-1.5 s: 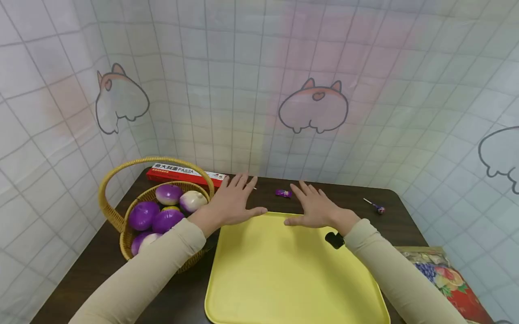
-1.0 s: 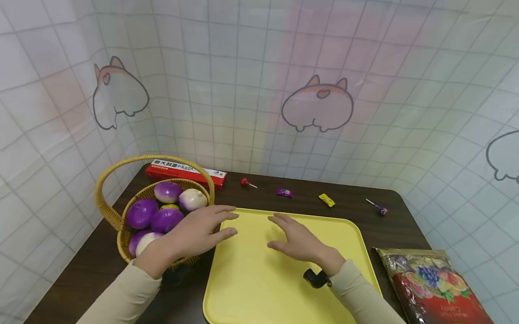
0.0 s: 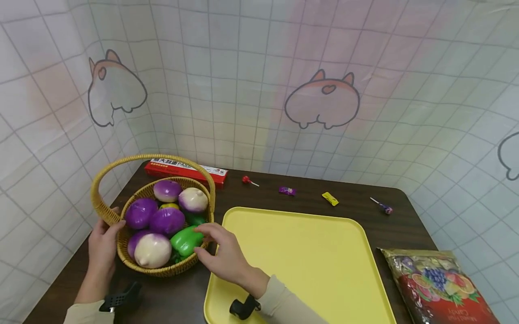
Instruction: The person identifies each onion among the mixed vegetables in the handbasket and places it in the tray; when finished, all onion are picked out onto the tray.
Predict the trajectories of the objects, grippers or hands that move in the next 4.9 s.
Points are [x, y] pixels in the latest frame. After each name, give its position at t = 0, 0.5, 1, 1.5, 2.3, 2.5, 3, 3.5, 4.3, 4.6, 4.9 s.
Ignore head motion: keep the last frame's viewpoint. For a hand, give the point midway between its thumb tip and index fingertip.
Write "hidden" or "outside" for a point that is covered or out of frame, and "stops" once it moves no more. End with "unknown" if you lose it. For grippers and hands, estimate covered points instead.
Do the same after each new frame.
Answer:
white onion with purple base: [152, 251] [151, 251] [158, 250] [163, 245] [236, 224] [249, 222] [255, 224] [249, 225] [242, 226] stops
left hand: [127, 211] [132, 219] stops
right hand: [197, 237] [162, 245] [162, 245] [169, 241] [236, 218] [247, 216] [254, 220] [249, 223] stops

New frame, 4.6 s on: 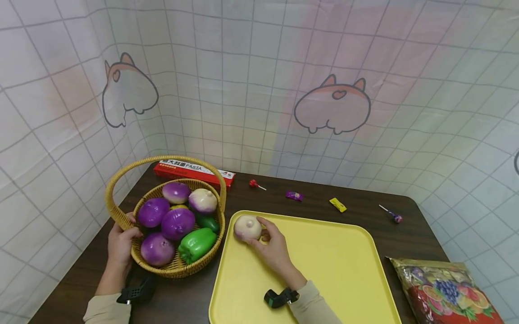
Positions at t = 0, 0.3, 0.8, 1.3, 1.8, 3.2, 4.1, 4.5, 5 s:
purple onion: [178, 224] [178, 224] [178, 224] [178, 224] [178, 224] [169, 225] [210, 230] [245, 230] [277, 225]
right hand: [253, 226] [253, 226] [255, 225] [240, 223] [198, 221] [171, 220] [210, 223] [245, 224] [275, 220]

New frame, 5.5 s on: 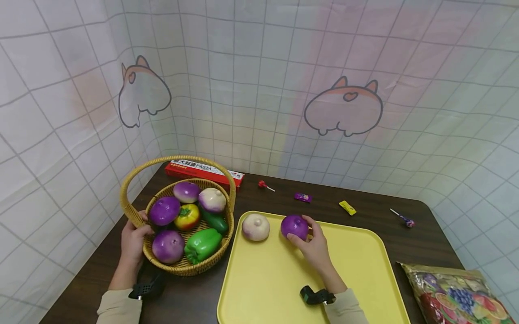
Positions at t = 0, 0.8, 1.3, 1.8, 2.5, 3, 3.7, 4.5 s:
purple onion: [294, 229] [288, 230] stops
right hand: [293, 223] [288, 227] [286, 227] [288, 226] [279, 221] [227, 229] [206, 210] [205, 197]

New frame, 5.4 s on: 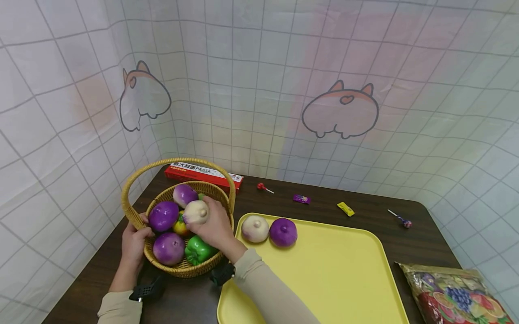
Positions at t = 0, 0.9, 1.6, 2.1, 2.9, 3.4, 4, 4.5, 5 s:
white onion with purple base: [196, 213] [214, 231] [275, 231] [309, 229] [319, 236] [318, 238] [314, 238] stops
right hand: [198, 207] [213, 223] [273, 226] [307, 223] [316, 229] stops

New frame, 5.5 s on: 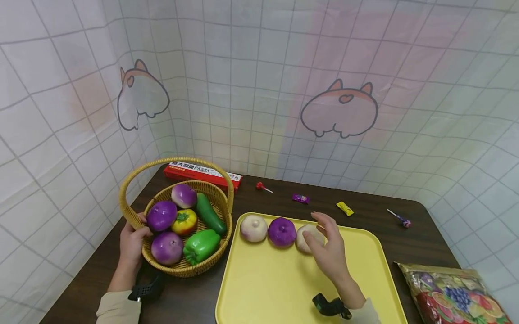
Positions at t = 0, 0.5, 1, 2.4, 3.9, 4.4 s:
pale lilac and purple onion: [167, 248] [167, 248] [166, 248] [164, 247] [208, 241] [239, 248]
right hand: [304, 222] [225, 231] [176, 237] [164, 242] [208, 235] [240, 241]

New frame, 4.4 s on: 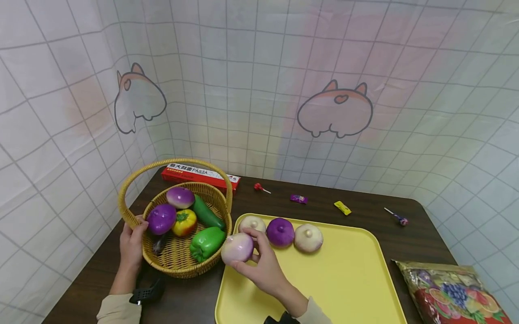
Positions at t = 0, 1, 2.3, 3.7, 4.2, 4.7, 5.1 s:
pale lilac and purple onion: [238, 249] [252, 261] [250, 259] [247, 257] stops
right hand: [238, 241] [251, 255] [254, 255] [256, 252] [257, 237] [196, 218] [172, 211]

